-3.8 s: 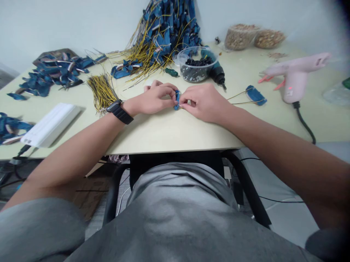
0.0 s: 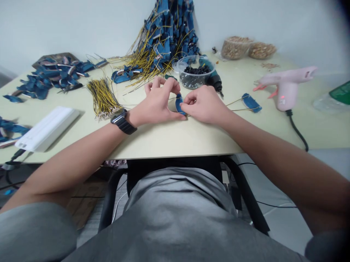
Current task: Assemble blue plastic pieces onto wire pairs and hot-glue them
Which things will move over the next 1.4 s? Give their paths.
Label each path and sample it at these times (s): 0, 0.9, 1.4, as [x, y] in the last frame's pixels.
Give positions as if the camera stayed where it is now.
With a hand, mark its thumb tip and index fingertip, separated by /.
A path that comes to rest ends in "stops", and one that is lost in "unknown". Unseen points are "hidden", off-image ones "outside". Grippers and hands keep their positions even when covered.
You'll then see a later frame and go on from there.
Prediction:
blue plastic piece with wire pair: [179, 105] [192, 98] [178, 100]
left hand: [196, 121]/[182, 91] [161, 92]/[159, 95] [171, 87]/[171, 101]
right hand: [181, 105]/[184, 112] [192, 99]/[197, 104] [180, 102]/[183, 105]

